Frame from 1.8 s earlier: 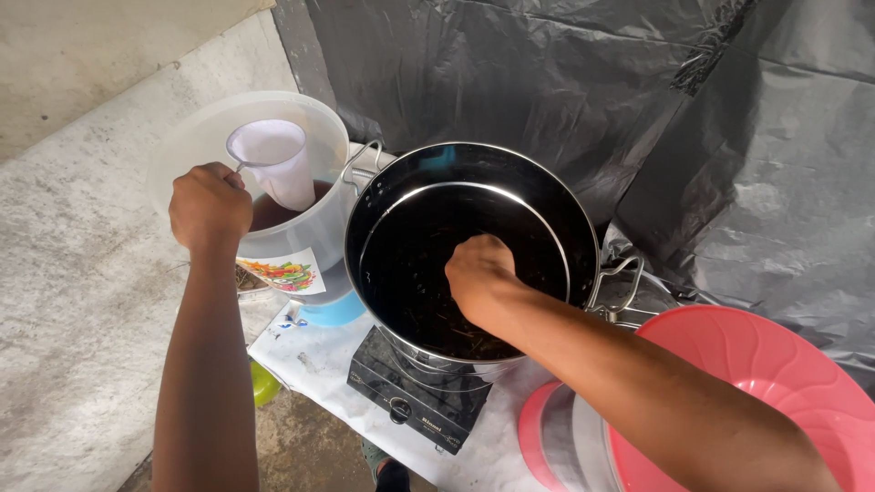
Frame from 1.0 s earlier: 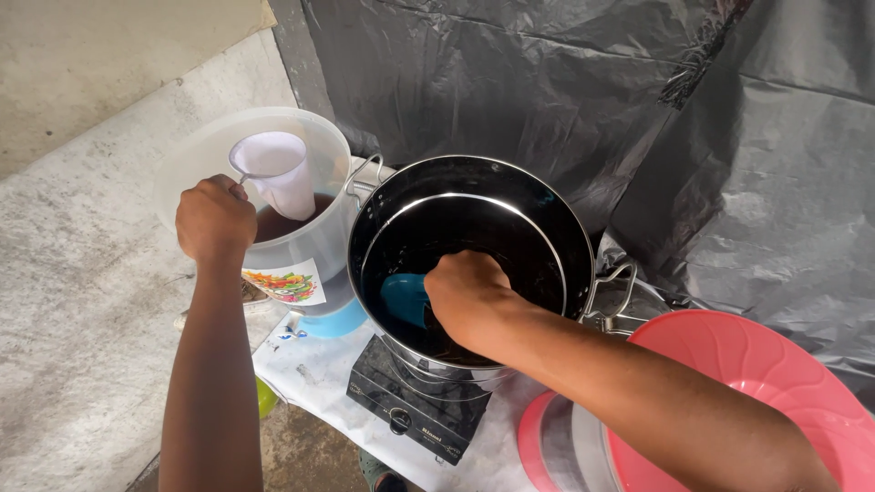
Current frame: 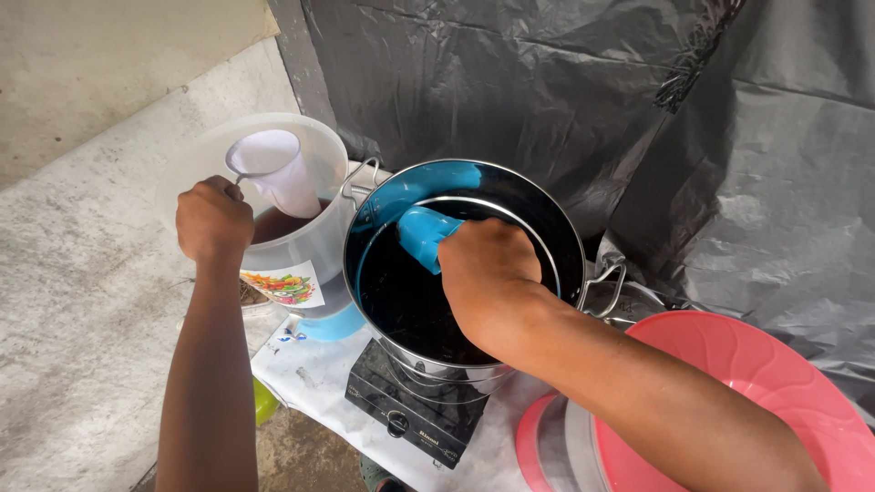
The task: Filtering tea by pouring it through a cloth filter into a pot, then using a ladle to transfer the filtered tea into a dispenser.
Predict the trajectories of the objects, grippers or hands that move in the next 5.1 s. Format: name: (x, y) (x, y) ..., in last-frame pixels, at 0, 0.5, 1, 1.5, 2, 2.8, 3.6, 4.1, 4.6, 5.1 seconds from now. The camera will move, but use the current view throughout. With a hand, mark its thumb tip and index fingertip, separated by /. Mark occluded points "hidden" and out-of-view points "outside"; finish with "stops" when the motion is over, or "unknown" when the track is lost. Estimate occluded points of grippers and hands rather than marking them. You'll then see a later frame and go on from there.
blue plastic ladle: (431, 238) (434, 231) (425, 274) (442, 275) (461, 256) (431, 273) (426, 280) (433, 274) (443, 269) (465, 258)
right hand: (491, 283)/(474, 286) (492, 270)/(483, 284) (484, 266)/(482, 274) (492, 277)/(488, 273) (502, 263)/(498, 258) (491, 265)/(493, 274) (476, 268)/(483, 273) (489, 270)/(496, 275) (499, 268)/(501, 273) (516, 268)/(511, 261)

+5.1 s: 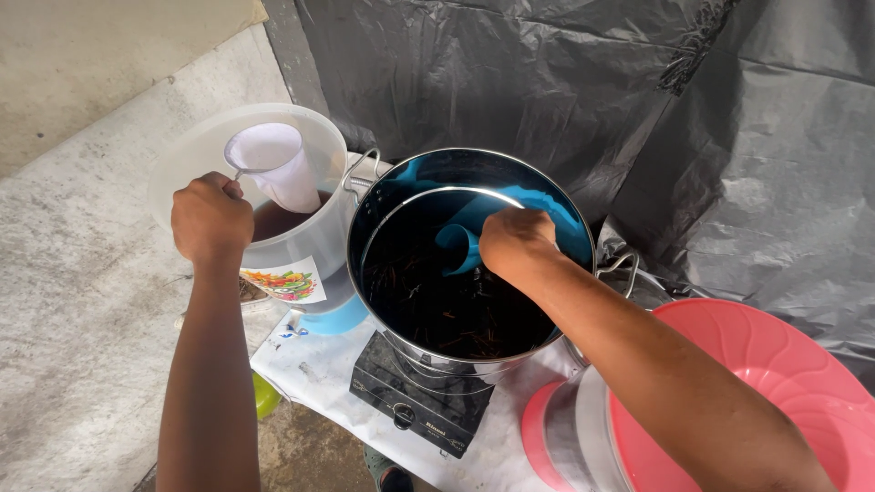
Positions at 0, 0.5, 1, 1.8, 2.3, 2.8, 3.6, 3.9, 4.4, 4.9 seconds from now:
blue plastic ladle: (469, 249) (486, 274) (475, 268) (477, 247) (475, 224) (468, 211) (462, 192) (463, 163) (383, 98) (276, 85)
white cloth filter with wire handle: (271, 161) (271, 161) (270, 159) (268, 159) (266, 154) (262, 148) (261, 146) (266, 147) (272, 151) (259, 153)
right hand: (522, 258)/(516, 250) (528, 257)/(516, 253) (535, 238)/(543, 232) (555, 218)/(585, 205) (570, 184)/(628, 203) (582, 175)/(637, 201) (590, 161)/(623, 198) (613, 136)/(671, 173) (535, 90)/(579, 132) (383, 82)/(422, 126)

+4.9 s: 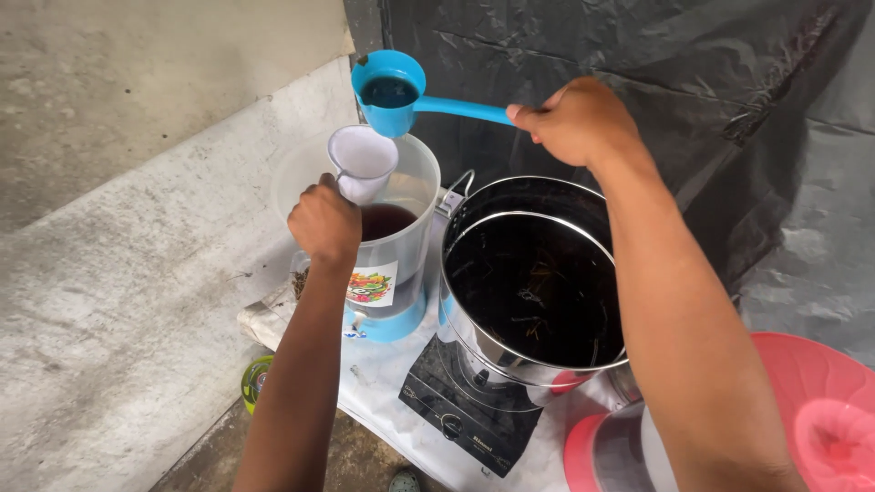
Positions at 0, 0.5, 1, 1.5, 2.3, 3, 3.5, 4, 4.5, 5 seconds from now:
blue plastic ladle: (418, 104) (387, 120) (382, 135) (392, 133) (397, 135) stops
white cloth filter with wire handle: (362, 161) (343, 184) (335, 191) (345, 187) (354, 188) stops
left hand: (329, 205)/(333, 201) (304, 214)/(309, 208) (296, 225)/(301, 219) (307, 215)/(312, 211) (310, 212)/(316, 211) stops
right hand: (508, 108)/(535, 146) (468, 132)/(491, 142) (462, 148)/(486, 148) (472, 150)/(495, 151) (476, 152)/(500, 162) (477, 157)/(501, 166) (479, 160)/(503, 165) (480, 162)/(503, 167) (482, 166)/(505, 173) (481, 167)/(503, 175)

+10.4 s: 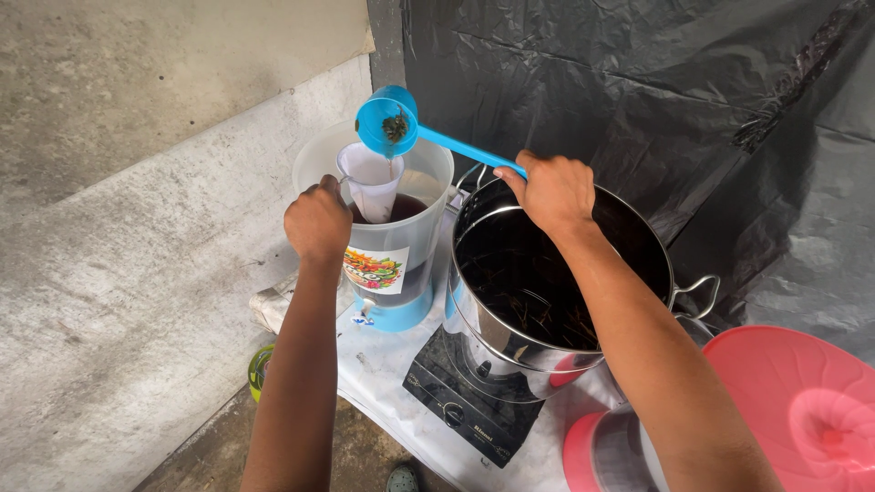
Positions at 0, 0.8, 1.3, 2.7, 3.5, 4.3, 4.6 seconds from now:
blue plastic ladle: (418, 131) (433, 110) (434, 128) (563, 221) (572, 240) (551, 274) (560, 296)
white cloth filter with wire handle: (370, 176) (372, 174) (372, 175) (380, 167) (395, 167) stops
left hand: (331, 194)/(333, 196) (334, 195)/(336, 197) (333, 194)/(334, 198) (330, 190)/(342, 189) (350, 184)/(354, 187) (343, 191)/(358, 191) (341, 191)/(356, 188)
right hand: (502, 171)/(527, 178) (522, 154)/(540, 167) (528, 170)/(543, 177) (709, 250)/(683, 230) (685, 259)/(684, 267) (628, 277)/(618, 294) (607, 296)/(598, 312)

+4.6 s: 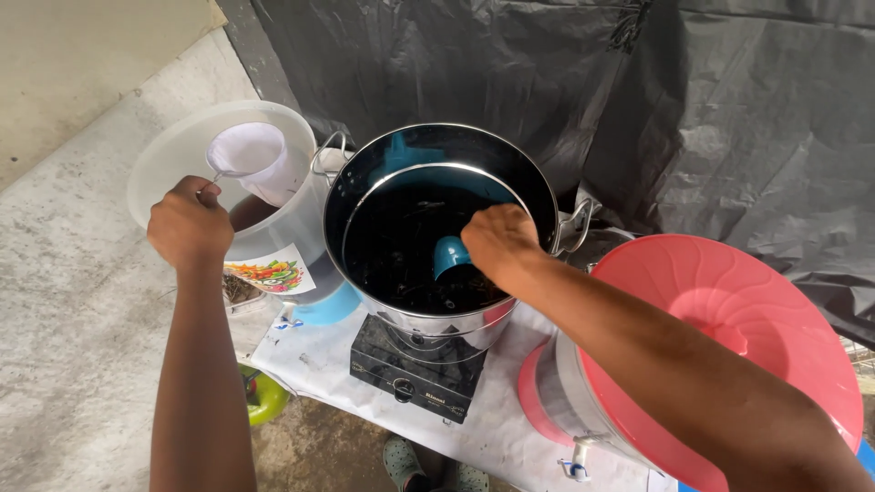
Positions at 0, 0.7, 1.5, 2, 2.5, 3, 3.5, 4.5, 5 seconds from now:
blue plastic ladle: (457, 254) (450, 292) (456, 241) (462, 235) (452, 221) (444, 218) (428, 219) (451, 225) (451, 233)
right hand: (501, 243)/(497, 260) (507, 251)/(499, 264) (501, 246)/(495, 253) (513, 239)/(502, 248) (509, 238)/(496, 251) (501, 242)/(490, 252) (480, 248)/(478, 250) (503, 258)/(501, 247) (496, 259)/(491, 264)

